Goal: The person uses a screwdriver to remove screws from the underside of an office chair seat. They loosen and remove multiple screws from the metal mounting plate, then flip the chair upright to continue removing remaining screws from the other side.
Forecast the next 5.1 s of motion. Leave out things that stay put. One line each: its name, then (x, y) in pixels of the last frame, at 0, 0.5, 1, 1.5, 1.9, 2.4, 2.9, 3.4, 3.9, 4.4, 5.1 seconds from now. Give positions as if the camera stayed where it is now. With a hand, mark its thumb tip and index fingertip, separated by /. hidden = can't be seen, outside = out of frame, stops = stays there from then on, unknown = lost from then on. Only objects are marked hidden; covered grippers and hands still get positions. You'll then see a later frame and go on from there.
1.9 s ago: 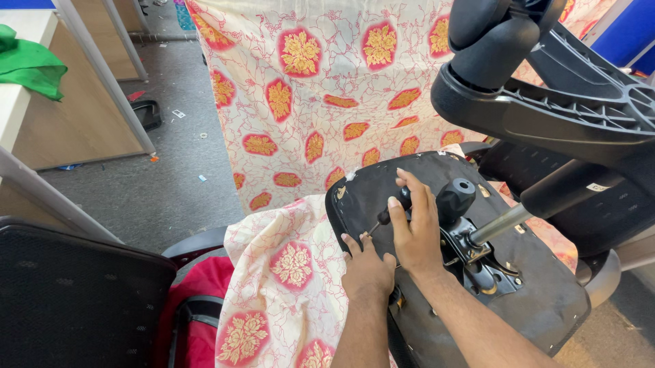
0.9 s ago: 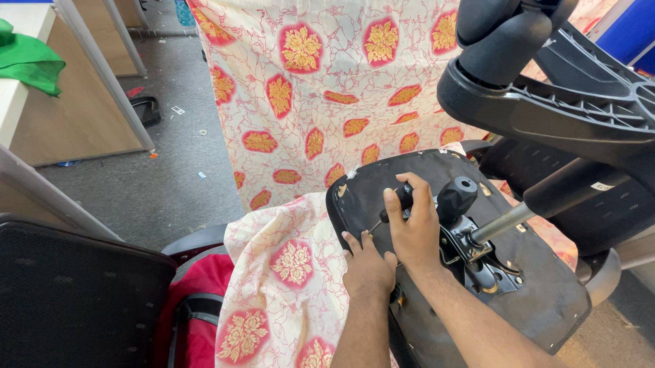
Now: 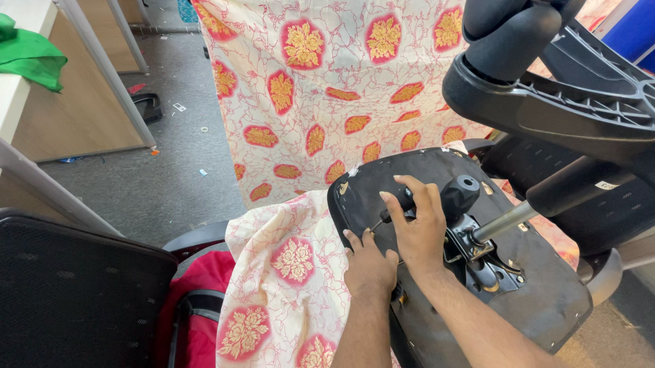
right hand: (385, 197)/(399, 179) (382, 196)/(396, 179) (392, 194)/(402, 174) (399, 195)/(409, 168) (386, 193)/(405, 178) (387, 195)/(396, 182) (390, 193)/(394, 182) (389, 196)/(395, 177) (389, 195)/(400, 175) (395, 190)/(408, 169) (393, 201)/(412, 173)

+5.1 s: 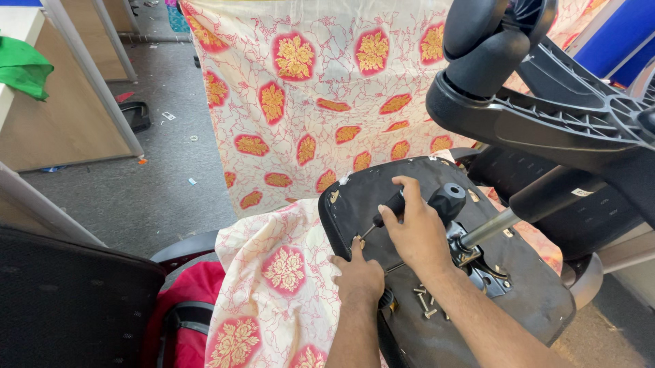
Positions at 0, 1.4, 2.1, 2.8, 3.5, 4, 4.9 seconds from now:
black-handled screwdriver: (385, 214) (383, 220) (378, 218) (383, 221) (377, 217) (384, 223) (438, 238)
left hand: (369, 263)/(354, 239) (366, 263)/(354, 239) (366, 262)/(353, 239) (367, 262)/(353, 239) (368, 264)/(353, 237) (369, 263)/(353, 237) (389, 261)/(373, 249)
right hand: (381, 209)/(399, 181) (380, 197)/(399, 193) (370, 210)/(387, 188) (379, 210)/(401, 194) (370, 213)/(391, 188) (376, 210)/(408, 198) (451, 224)/(476, 224)

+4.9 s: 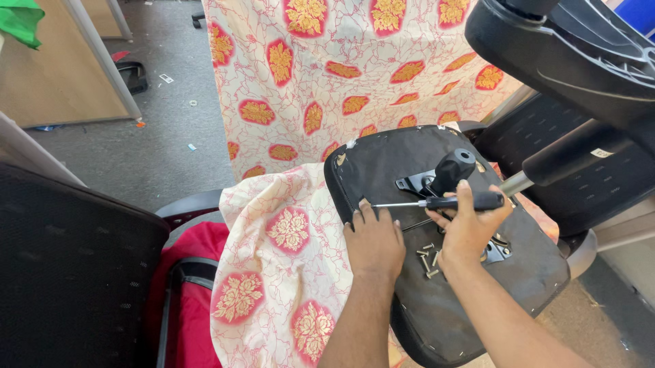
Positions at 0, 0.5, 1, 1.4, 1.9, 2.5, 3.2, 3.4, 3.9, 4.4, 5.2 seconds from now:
black-handled screwdriver: (446, 202) (478, 280) (503, 292) (497, 285) (504, 281) (493, 282) (490, 268) (492, 270) (494, 261) (496, 263) (489, 245)
black office chair seat with wheeled base: (464, 204) (463, 215) (465, 211) (473, 217) (475, 227) (471, 228) (472, 229) (478, 233) (494, 232) (505, 212) (494, 196)
left hand: (396, 222)/(380, 212) (431, 334)/(441, 319) (436, 310)/(430, 273) (448, 294)/(432, 260) (439, 290)/(424, 260) (429, 287)/(414, 271) (436, 259)/(431, 253) (458, 242)/(446, 244) (469, 230)/(460, 221) (500, 183)/(446, 169) (503, 163)/(468, 160)
right hand: (462, 188)/(487, 190) (481, 254)/(496, 258) (502, 271)/(534, 267) (502, 267)/(526, 260) (490, 275)/(516, 245) (479, 272)/(491, 243) (481, 243)/(480, 237) (477, 245)/(476, 236) (477, 242)/(472, 235) (478, 250)/(465, 240) (473, 223)/(463, 218)

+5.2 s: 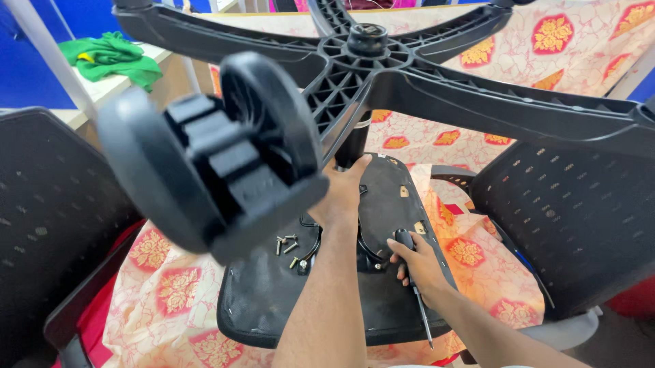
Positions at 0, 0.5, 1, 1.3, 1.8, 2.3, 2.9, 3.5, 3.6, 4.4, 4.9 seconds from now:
black-handled screwdriver: (412, 276) (451, 238) (468, 219) (463, 216) (459, 226) (460, 219) (457, 207) (448, 209) (448, 209) (450, 206) (441, 207)
black office chair seat with wheeled base: (346, 179) (360, 192) (385, 213) (385, 213) (373, 211) (377, 214) (375, 214) (368, 218) stops
left hand: (369, 152)/(337, 145) (372, 155)/(340, 153) (391, 239)/(372, 231) (360, 218)/(340, 216) (355, 161)/(322, 162) (361, 162)/(320, 164) (357, 160)/(319, 166) (407, 250)/(406, 240) (410, 243)/(407, 237) (412, 242)/(408, 238) (416, 242)/(410, 239)
right hand: (391, 241)/(393, 239) (461, 198)/(456, 204) (479, 192)/(477, 187) (472, 191)/(470, 187) (462, 200)/(460, 195) (459, 200)/(458, 186) (467, 190)/(461, 179) (455, 193)/(450, 179) (458, 191)/(452, 177) (459, 193)/(459, 178) (436, 202)/(445, 182)

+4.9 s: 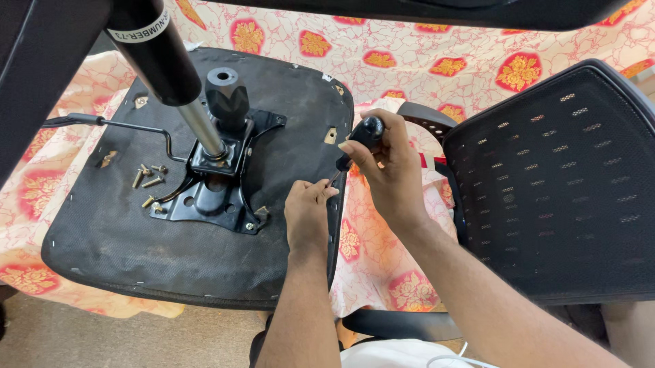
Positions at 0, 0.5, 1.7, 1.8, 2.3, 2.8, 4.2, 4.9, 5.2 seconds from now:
right hand: (344, 146)/(365, 118) (351, 142)/(364, 120) (344, 143)/(354, 97) (339, 149)/(349, 102) (340, 150)/(353, 104) (337, 154)/(351, 105) (343, 152)/(349, 116) (337, 155)/(349, 134) (343, 161)/(350, 128)

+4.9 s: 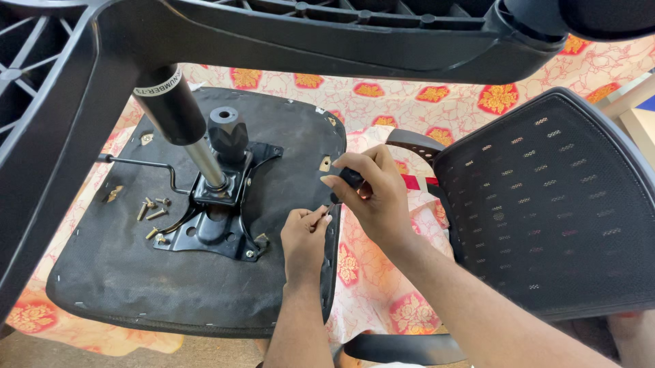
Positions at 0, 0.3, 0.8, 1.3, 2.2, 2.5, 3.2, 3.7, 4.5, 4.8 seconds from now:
left hand: (328, 216)/(323, 207) (327, 217)/(324, 207) (327, 221)/(323, 207) (327, 218)/(324, 206) (324, 237)/(319, 214) (324, 239)/(315, 214) (342, 270)/(318, 213) (339, 261)/(317, 213) stops
right hand: (328, 182)/(337, 162) (334, 187)/(338, 157) (342, 185)/(348, 151) (327, 187)/(335, 143) (329, 182)/(338, 163) (322, 188)/(327, 157) (319, 182)/(333, 156) (313, 180)/(323, 155) (326, 186)/(336, 158) (345, 180)/(348, 144)

